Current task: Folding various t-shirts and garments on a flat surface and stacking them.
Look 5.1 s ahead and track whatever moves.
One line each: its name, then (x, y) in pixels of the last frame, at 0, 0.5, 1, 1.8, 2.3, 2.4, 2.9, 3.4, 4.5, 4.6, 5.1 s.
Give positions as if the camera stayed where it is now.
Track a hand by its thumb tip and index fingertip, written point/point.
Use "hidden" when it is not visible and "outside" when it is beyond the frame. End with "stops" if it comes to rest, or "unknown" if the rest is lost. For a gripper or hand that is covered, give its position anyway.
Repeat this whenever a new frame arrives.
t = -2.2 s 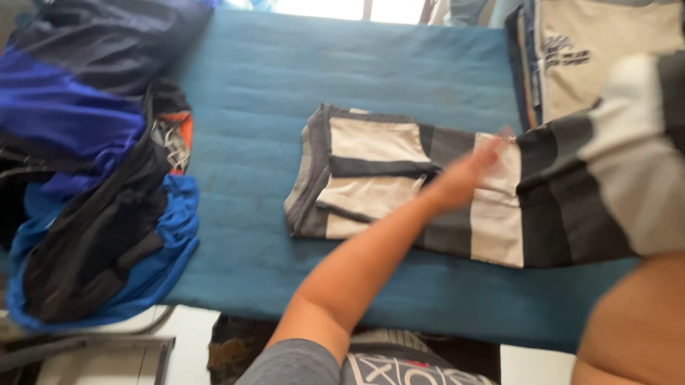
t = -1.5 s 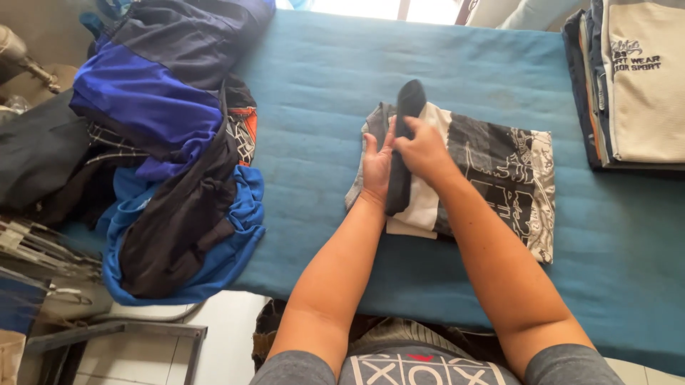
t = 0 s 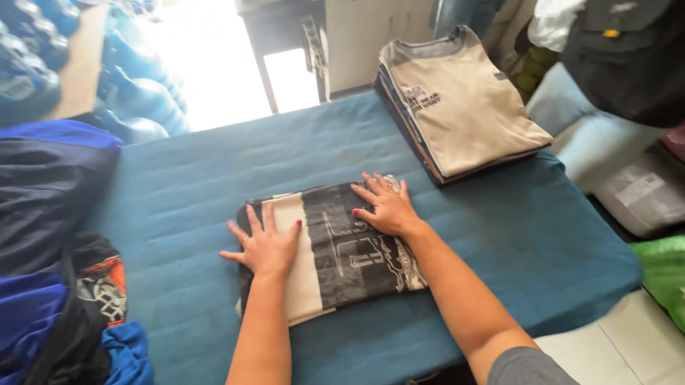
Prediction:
left hand: (297, 223)/(272, 206) (303, 263)/(286, 239) (300, 270)/(283, 247) (298, 319)/(266, 264) (314, 212)/(298, 194) (297, 212)/(278, 196) (331, 226)/(321, 206) (320, 255)/(298, 225) (262, 212)/(234, 203) (266, 207)/(236, 179) (273, 217)/(265, 201)
right hand: (352, 211)/(352, 189) (367, 224)/(370, 202) (366, 254)/(368, 221) (413, 289)/(407, 236) (353, 199)/(347, 185) (357, 196)/(355, 181) (355, 212)/(355, 188) (372, 232)/(381, 203) (380, 190)/(378, 171) (385, 184)/(382, 162) (383, 198)/(377, 183)

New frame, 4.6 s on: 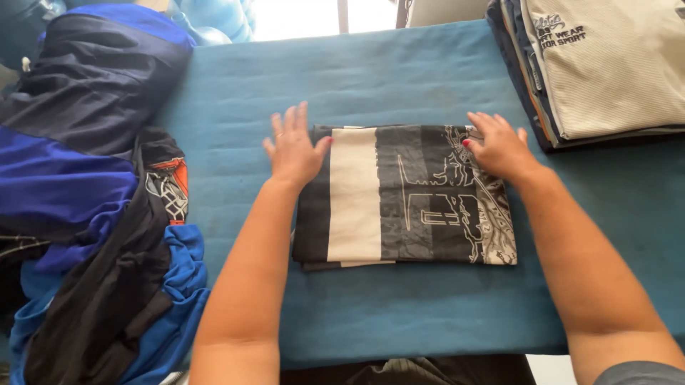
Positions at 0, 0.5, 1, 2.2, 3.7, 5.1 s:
black, grey and cream striped t-shirt: (405, 196) (402, 201) (413, 89) (397, 203) stops
left hand: (329, 142)/(302, 105) (332, 155)/(327, 136) (269, 80)/(271, 68) (377, 217)/(358, 174) (351, 238)/(344, 199) (327, 137)/(310, 117)
right hand: (466, 141)/(468, 114) (459, 157)/(454, 139) (551, 63)/(556, 54) (463, 189)/(479, 161) (459, 243)/(471, 204) (445, 152)/(449, 131)

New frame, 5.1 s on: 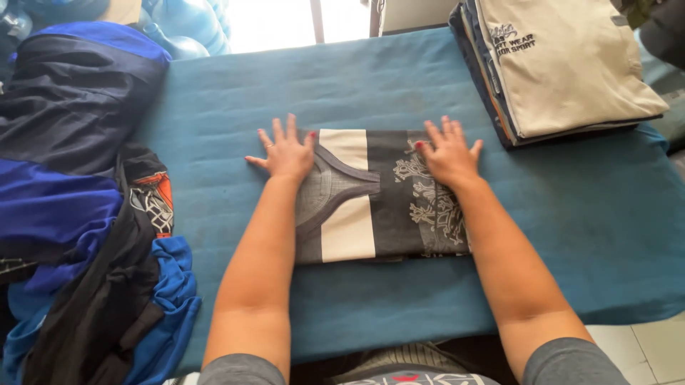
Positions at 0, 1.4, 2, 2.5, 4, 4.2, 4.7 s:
black, grey and cream striped t-shirt: (380, 195) (393, 204) (517, 92) (551, 61) (548, 65) (538, 67) (518, 55)
left hand: (311, 136)/(293, 117) (344, 218)/(345, 218) (439, 16)/(452, 10) (492, 3)/(498, 5) outside (537, 21)/outside (570, 96)/(563, 48)
right hand: (422, 145)/(426, 125) (457, 191)/(444, 199) (628, 134)/(614, 117) (632, 81)/(639, 70) (645, 100)/(650, 85) (644, 108)/(640, 94) (570, 67)/(584, 40)

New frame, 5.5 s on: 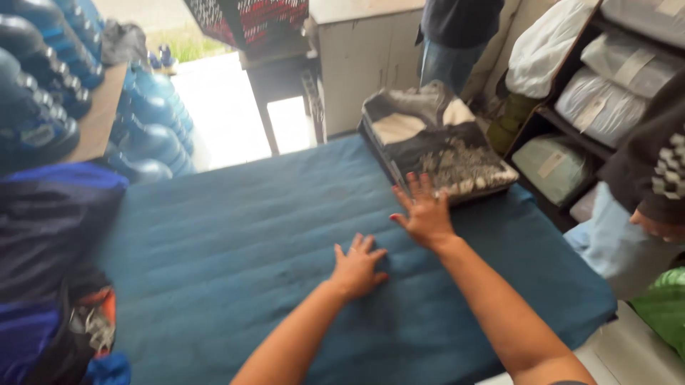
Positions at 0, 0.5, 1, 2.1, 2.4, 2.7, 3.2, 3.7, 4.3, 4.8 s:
black t-shirt with orange truck print: (80, 326) (80, 326) (80, 326) outside (186, 319) (229, 302) (292, 248) (324, 273) (349, 280) (363, 298)
blue shirt with white lettering: (107, 370) (107, 370) (107, 370) (107, 370) outside outside outside (76, 346) (59, 358) outside
left hand: (386, 277)/(385, 253) (252, 293)/(244, 272) (136, 334)/(108, 321) (134, 338)/(127, 367) (142, 357)/(146, 373) (162, 364)/(161, 375) outside (146, 330)/(156, 308) outside (294, 335)/(296, 300)
right hand: (392, 215)/(395, 189) (308, 311)/(302, 282) (318, 293)/(312, 281) outside (209, 315)/(190, 308) (276, 289)/(269, 278) (443, 218)/(433, 208) (416, 237)/(415, 224) (474, 229)/(471, 215) (474, 235)/(457, 217)

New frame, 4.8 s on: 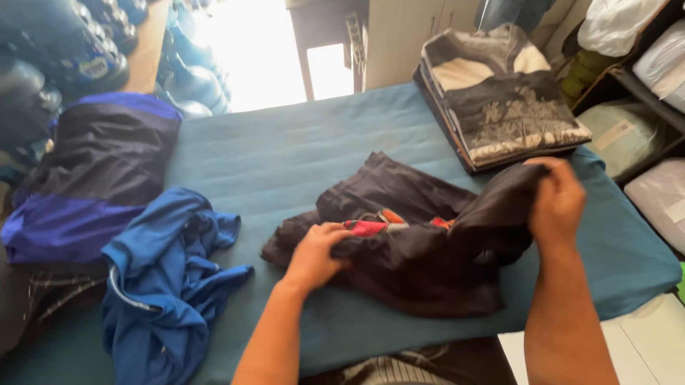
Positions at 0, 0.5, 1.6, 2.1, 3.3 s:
black t-shirt with orange truck print: (412, 241) (386, 218) (407, 217) (408, 209) (324, 197)
left hand: (348, 265)/(352, 234) (227, 205)/(202, 185) (295, 178)/(311, 163) (325, 200)/(310, 167) (183, 238)/(201, 239)
right hand: (545, 184)/(529, 164) (539, 192)/(533, 186) (525, 183)/(534, 186) (548, 140)/(571, 141) (307, 207)/(290, 193)

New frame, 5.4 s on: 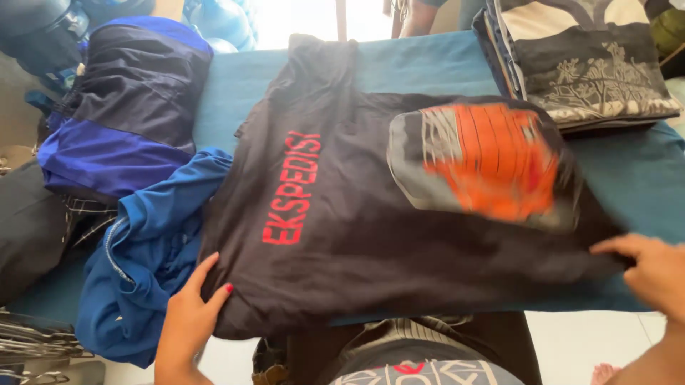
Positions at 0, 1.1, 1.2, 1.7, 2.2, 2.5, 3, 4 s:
black t-shirt with orange truck print: (396, 203) (398, 199) (401, 198) (374, 200) (378, 197) (382, 201) (378, 194) (378, 189)
left hand: (224, 286)/(215, 255) (281, 145)/(268, 135) (289, 139)/(289, 126) (247, 133)/(234, 120) (255, 107)/(240, 99) (254, 109)/(239, 95) (247, 110)/(234, 96) (229, 105)/(226, 105)
right hand: (636, 265)/(597, 244) (437, 193)/(438, 163) (437, 194)/(437, 164) (472, 120)/(454, 103) (488, 134)/(472, 134) (514, 164)/(521, 142) (573, 155)/(567, 149) (611, 84)/(605, 77)

